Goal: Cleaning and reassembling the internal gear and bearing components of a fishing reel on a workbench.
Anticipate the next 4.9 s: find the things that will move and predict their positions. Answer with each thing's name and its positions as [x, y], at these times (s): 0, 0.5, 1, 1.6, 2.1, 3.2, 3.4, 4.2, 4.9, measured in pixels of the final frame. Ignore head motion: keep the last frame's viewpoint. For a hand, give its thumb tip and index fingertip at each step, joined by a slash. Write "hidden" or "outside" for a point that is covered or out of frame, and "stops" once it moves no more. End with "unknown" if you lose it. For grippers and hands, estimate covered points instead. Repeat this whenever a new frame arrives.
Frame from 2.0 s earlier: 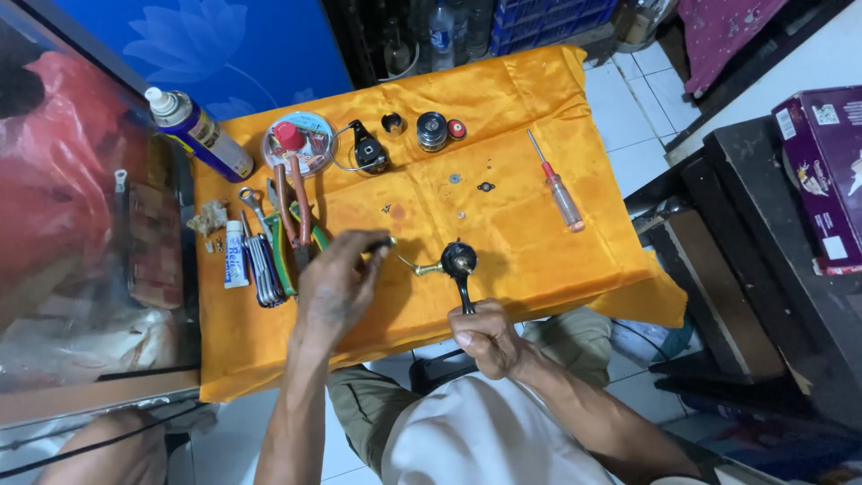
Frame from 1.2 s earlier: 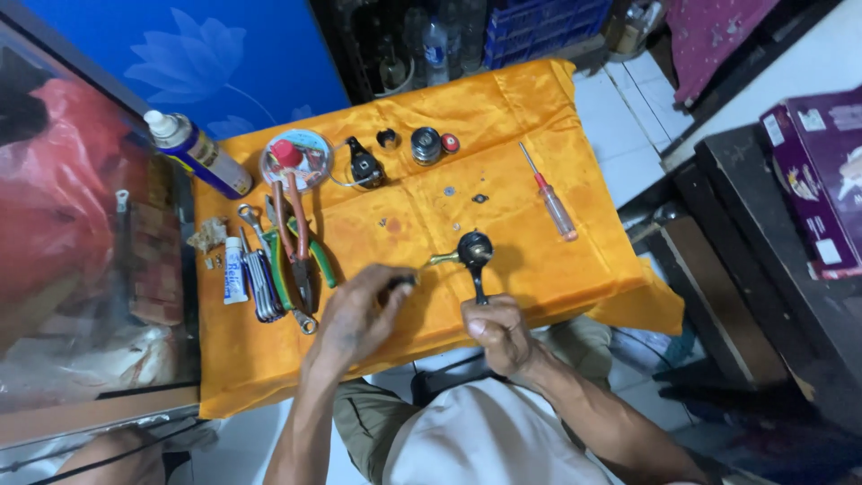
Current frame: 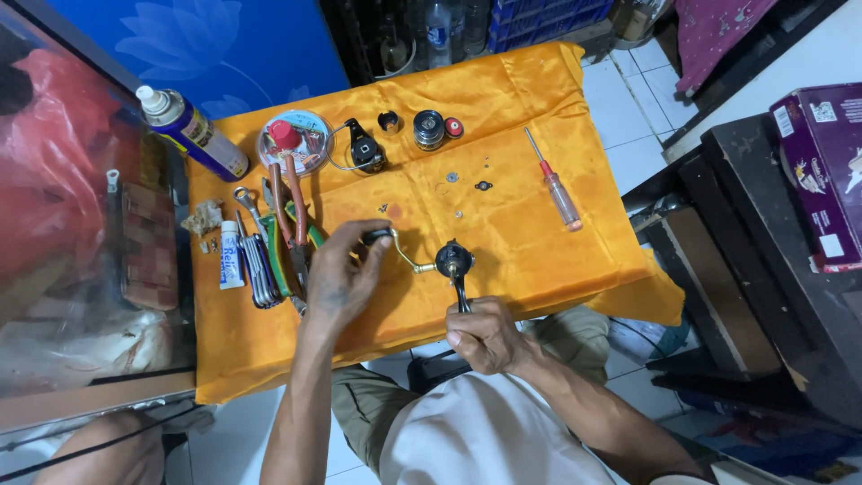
black fishing reel body with gold crank: [454, 261] [456, 253] [458, 252] [471, 251] [465, 250] [449, 238] [451, 235] [443, 242] [443, 255]
crumpled stained white tissue: hidden hidden hidden hidden hidden [455, 243] [433, 245] [492, 242] [486, 252]
left hand: [390, 244]/[390, 227] [379, 244]/[379, 225] [382, 247]/[382, 227] [381, 267]/[428, 218] [398, 240]/[480, 214] [414, 265]/[435, 207] [433, 274]/[444, 210] [390, 265]/[420, 204] [385, 256]/[438, 217]
right hand: [448, 328]/[464, 351] [453, 320]/[470, 343] [457, 316]/[478, 343] [451, 324]/[467, 350] [470, 311]/[466, 348] [461, 243]/[451, 249] [450, 260]/[437, 261] [500, 252]/[496, 248] [491, 255]/[499, 240]

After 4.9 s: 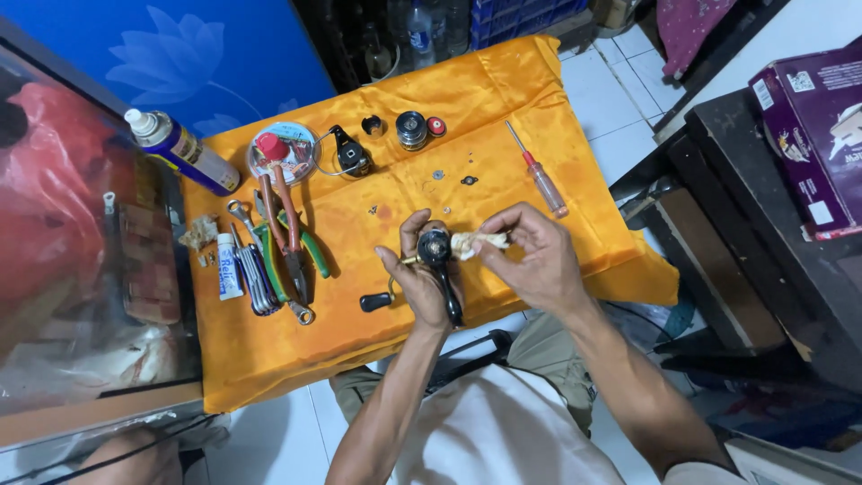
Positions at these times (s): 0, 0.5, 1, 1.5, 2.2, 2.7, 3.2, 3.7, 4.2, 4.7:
crumpled stained white tissue: [473, 244] [475, 265] [471, 274] [455, 245] [449, 243] [445, 237] [433, 236] [432, 258] [460, 243] [453, 257]
left hand: [377, 256]/[425, 214] [382, 258]/[434, 223] [385, 275]/[419, 219] [430, 292]/[418, 220] [417, 274]/[404, 219] [378, 262]/[419, 215] [377, 248]/[415, 211] [373, 254]/[399, 209] [361, 258]/[395, 211] [367, 253]/[417, 213]
right hand: [477, 247]/[484, 231] [464, 272]/[470, 255] [465, 277]/[471, 262] [461, 261]/[447, 254] [457, 258]/[441, 247] [462, 243]/[447, 231] [451, 246]/[439, 236] [446, 264]/[433, 254] [465, 260]/[455, 251] [457, 283]/[445, 271]

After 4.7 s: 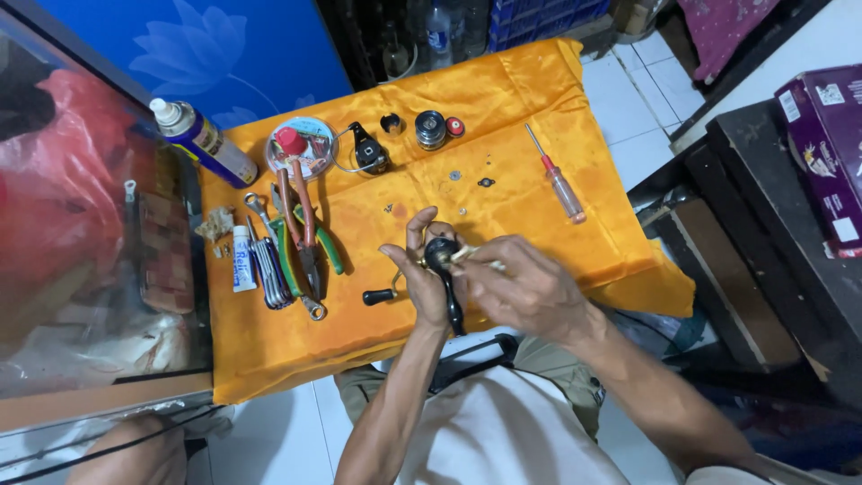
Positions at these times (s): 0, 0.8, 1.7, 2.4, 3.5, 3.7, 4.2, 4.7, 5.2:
black fishing reel body with gold crank: [440, 256] [431, 257] [428, 263] [423, 261] [401, 249] [406, 244] [412, 248] [420, 254] [438, 243]
crumpled stained white tissue: [470, 257] [458, 275] [458, 266] [435, 241] [491, 233] [480, 231] stops
left hand: [381, 250]/[432, 212] [373, 243]/[431, 209] [364, 266]/[430, 235] [361, 253]/[420, 223] [345, 237]/[396, 206] [362, 227]/[399, 213] [389, 226]/[413, 225] [403, 225]/[422, 229] [408, 234]/[443, 211]
right hand: [473, 284]/[461, 271] [469, 290]/[451, 279] [462, 274]/[457, 263] [448, 256]/[429, 243] [490, 240]/[484, 225] [477, 243]/[473, 229] [426, 251]/[424, 234] [434, 256]/[432, 244] [456, 245]/[469, 257]

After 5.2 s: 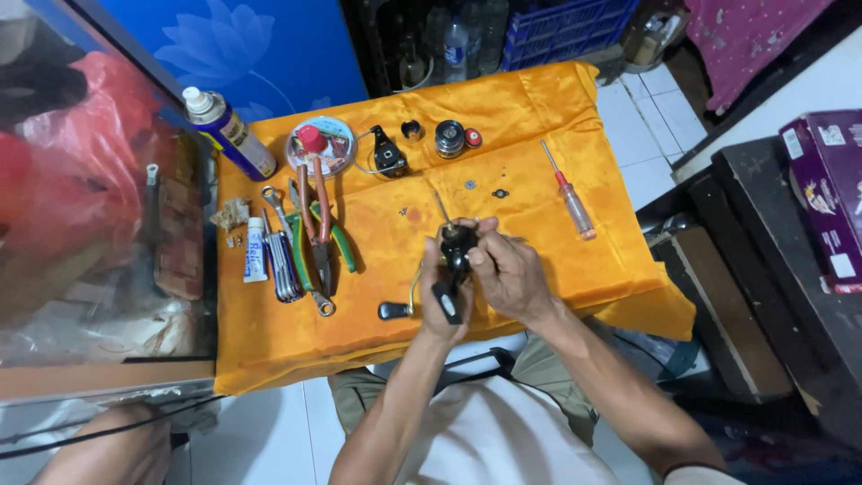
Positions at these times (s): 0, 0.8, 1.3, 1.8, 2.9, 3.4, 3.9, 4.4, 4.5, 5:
black fishing reel body with gold crank: [455, 248] [478, 271] [440, 274] [395, 296] [372, 297] [383, 272] [413, 258] [422, 261] [424, 261] [425, 268]
red-handled pliers: [318, 233] [318, 233] [318, 233] [318, 233] [322, 222] [490, 193] [495, 263] [487, 260] stops
small round reel side cap: hidden hidden [452, 278] [402, 296] [377, 298] [385, 273] [418, 259] [432, 262] [433, 262] [434, 269]
left hand: [427, 237]/[461, 217] [499, 333]/[481, 221] [484, 293]/[423, 221] [376, 292]/[383, 259] [337, 302]/[368, 259] [355, 277]/[372, 235] [394, 296]/[396, 226] [460, 272]/[402, 239] [459, 273]/[402, 239] [458, 277]/[406, 246]
right hand: [474, 251]/[484, 264] [497, 261]/[507, 274] [458, 264]/[472, 276] [363, 255]/[369, 238] [329, 192]/[334, 184] [506, 248]/[463, 230] [504, 277]/[506, 263] [495, 270]/[502, 259] stops

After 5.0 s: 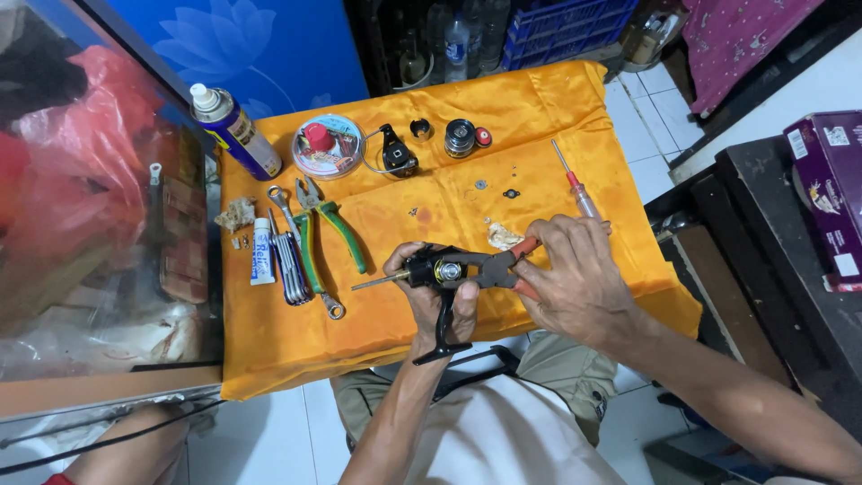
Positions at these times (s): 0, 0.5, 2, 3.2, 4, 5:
black fishing reel body with gold crank: [439, 269] [441, 266] [371, 304] [455, 266] [460, 258] [443, 276]
red-handled pliers: [506, 268] [509, 266] [305, 191] [315, 200] stops
small round reel side cap: [448, 271] [452, 267] [377, 307] [465, 268] [472, 260] [491, 268]
left hand: [473, 279]/[419, 248] [459, 284]/[419, 241] [343, 352]/[353, 265] [441, 308]/[453, 236] [442, 301]/[459, 228] [383, 323]/[443, 242]
right hand: [509, 273]/[521, 266] [517, 263]/[528, 263] [300, 238]/[315, 209] [473, 272]/[461, 265] [469, 275]/[490, 236] [503, 268]/[492, 249]

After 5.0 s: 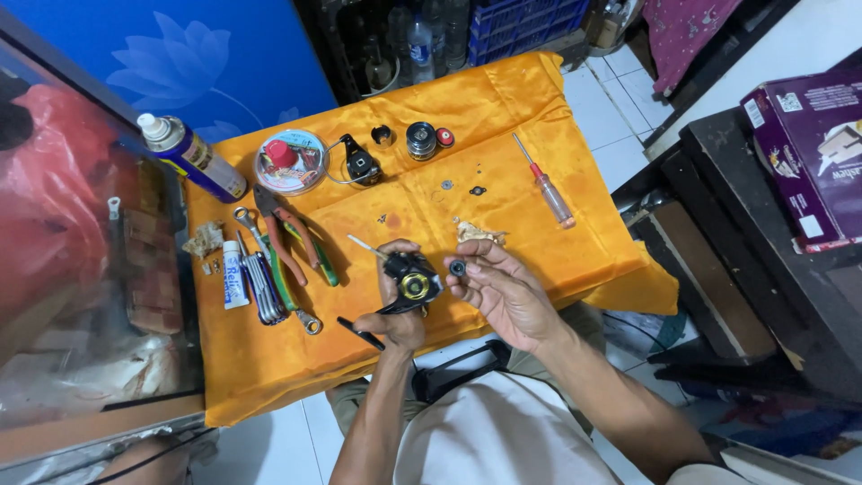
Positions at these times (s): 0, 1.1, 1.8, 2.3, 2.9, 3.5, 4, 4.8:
black fishing reel body with gold crank: [411, 282] [355, 290] [355, 257] [353, 281] [377, 278] [420, 286] [422, 279] [430, 271]
crumpled stained white tissue: [477, 233] [477, 233] hidden hidden [515, 230] hidden hidden hidden
small round reel side cap: [458, 268] [483, 208] [432, 207] [398, 207] stops
left hand: [353, 335]/[409, 247] [312, 345]/[344, 258] [299, 274]/[367, 237] [300, 300]/[360, 257] [328, 293]/[384, 251] [370, 325]/[416, 254] [377, 327]/[419, 247] [375, 314]/[425, 224]
right hand: [471, 267]/[459, 249] [478, 221]/[484, 200] [417, 215]/[421, 213] [425, 211]/[420, 200] [509, 240]/[502, 229] [437, 271]/[445, 258] [432, 298]/[435, 257] [438, 295]/[444, 253]

